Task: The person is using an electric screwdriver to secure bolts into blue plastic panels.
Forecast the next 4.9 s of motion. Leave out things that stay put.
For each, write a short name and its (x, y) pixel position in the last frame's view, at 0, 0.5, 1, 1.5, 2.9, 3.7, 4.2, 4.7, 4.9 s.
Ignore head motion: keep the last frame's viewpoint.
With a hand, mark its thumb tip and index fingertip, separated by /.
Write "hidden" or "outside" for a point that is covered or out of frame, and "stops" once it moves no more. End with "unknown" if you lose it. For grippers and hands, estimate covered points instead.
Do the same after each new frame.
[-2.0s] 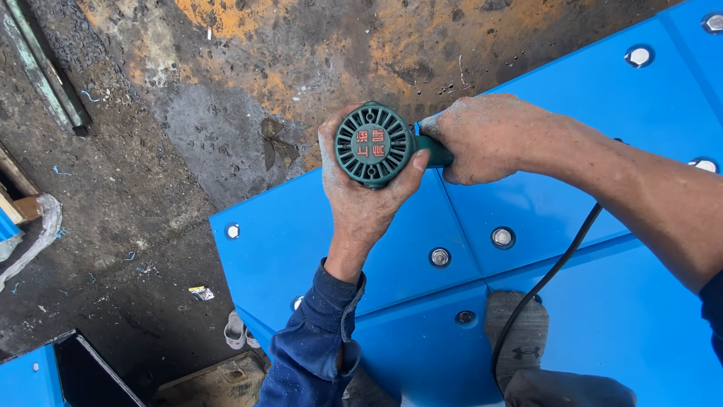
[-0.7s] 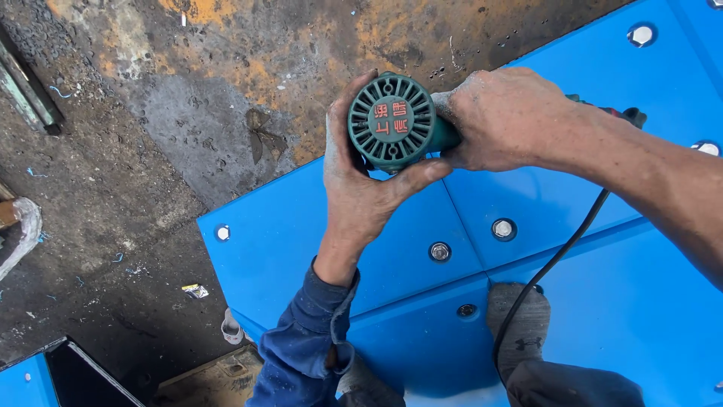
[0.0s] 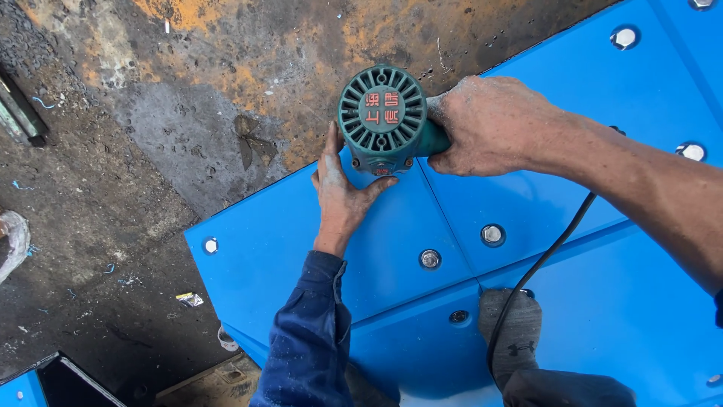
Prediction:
green corded electric screwdriver: (393, 122) (389, 121) (386, 122) (384, 121) (364, 110) (417, 227) (422, 211) (425, 227) (425, 230)
left hand: (399, 184)/(331, 124) (385, 91)/(387, 73) (361, 102)/(369, 83) (364, 104)/(367, 84) (409, 150)/(350, 94) (468, 265)/(398, 199) (470, 251)/(399, 173) (473, 259)/(402, 192) (474, 262)/(405, 203)
right hand: (440, 160)/(455, 138) (455, 161)/(456, 147) (456, 150)/(453, 142) (453, 149)/(454, 138) (440, 136)/(440, 114) (499, 224)/(496, 222) (494, 233)/(502, 224) (491, 227)/(493, 219) (493, 230)/(503, 218)

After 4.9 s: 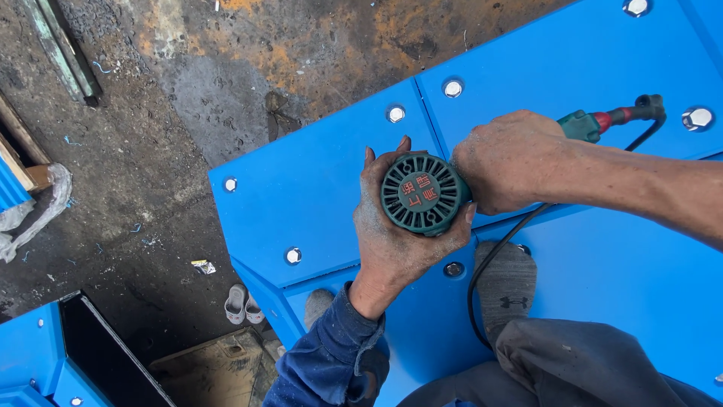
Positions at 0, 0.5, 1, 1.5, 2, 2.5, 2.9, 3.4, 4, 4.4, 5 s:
green corded electric screwdriver: (427, 193) (426, 195) (425, 194) (418, 194) (297, 249) (268, 266) (280, 251) (310, 251) (319, 230) (317, 230) (318, 220)
left hand: (470, 219)/(410, 161) (470, 219)/(405, 157) (470, 220)/(402, 150) (460, 215)/(391, 157) (330, 286)/(268, 216) (287, 294)/(231, 243) (288, 303)/(250, 222) (297, 306)/(294, 222) (323, 277)/(283, 208) (325, 277)/(275, 205) (325, 266)/(278, 205)
right hand: (490, 199)/(500, 189) (488, 196)/(495, 193) (483, 200)/(494, 193) (485, 200)/(486, 189) (376, 249)/(370, 236) (342, 261)/(333, 246) (350, 275)/(350, 255) (347, 308)/(367, 285) (379, 263)/(396, 250) (365, 255)/(386, 234) (373, 246)/(385, 226)

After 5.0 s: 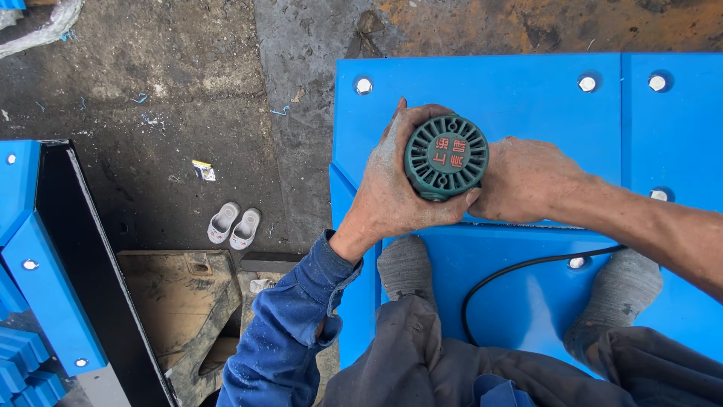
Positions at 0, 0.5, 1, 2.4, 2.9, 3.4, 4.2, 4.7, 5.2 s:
green corded electric screwdriver: (446, 159) (451, 168) (451, 172) (345, 12) (350, 14) outside outside outside outside
left hand: (470, 201)/(445, 123) (480, 208)/(445, 129) (479, 212)/(443, 128) (369, 34)/outside (349, 37)/outside outside (384, 0)/outside outside outside
right hand: (476, 206)/(490, 192) (474, 204)/(493, 182) (476, 207)/(489, 183) (393, 90)/(404, 63) (352, 98)/(377, 81) (384, 88)/(396, 84) (399, 80)/(409, 69) (403, 74)/(417, 63) (405, 68)/(415, 57)

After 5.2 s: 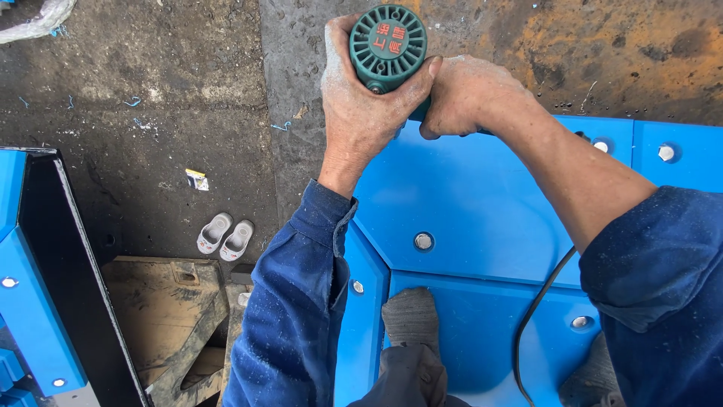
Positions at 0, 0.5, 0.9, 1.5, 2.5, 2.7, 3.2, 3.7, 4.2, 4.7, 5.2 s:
green corded electric screwdriver: (390, 55) (396, 48) (678, 243) hidden outside outside outside outside outside outside outside
left hand: (438, 68)/(375, 25) (451, 60)/(379, 9) outside outside outside outside outside outside outside outside outside
right hand: (439, 135)/(449, 124) (450, 130)/(458, 114) (653, 305)/(649, 278) unknown

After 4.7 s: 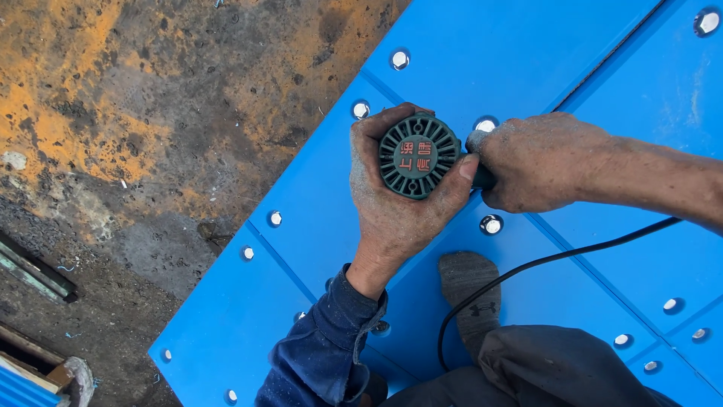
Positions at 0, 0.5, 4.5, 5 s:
green corded electric screwdriver: (426, 158) (415, 164) (614, 309) (617, 295)
left hand: (470, 169)/(412, 123) (463, 171)/(403, 131) outside/(687, 374) (683, 375)/(702, 308)

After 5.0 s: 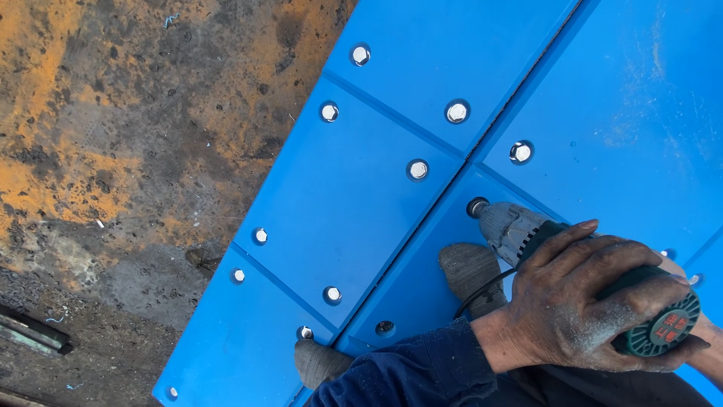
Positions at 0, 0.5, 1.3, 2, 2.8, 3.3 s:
green corded electric screwdriver: (587, 277) (583, 272) (594, 284) (570, 325) (650, 173) (688, 217)
left hand: (665, 363)/(681, 283) (660, 353)/(678, 280) outside/(681, 355) outside/(650, 370) outside (681, 293)/outside

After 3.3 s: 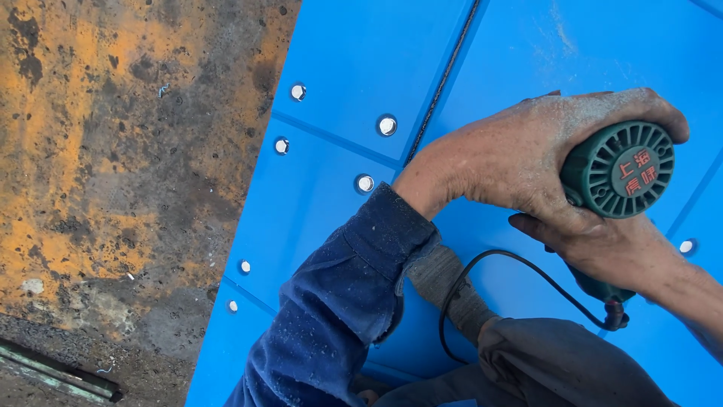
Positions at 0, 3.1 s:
green corded electric screwdriver: (604, 175) (607, 199)
left hand: (590, 234)/(664, 143) (694, 268)/(648, 174)

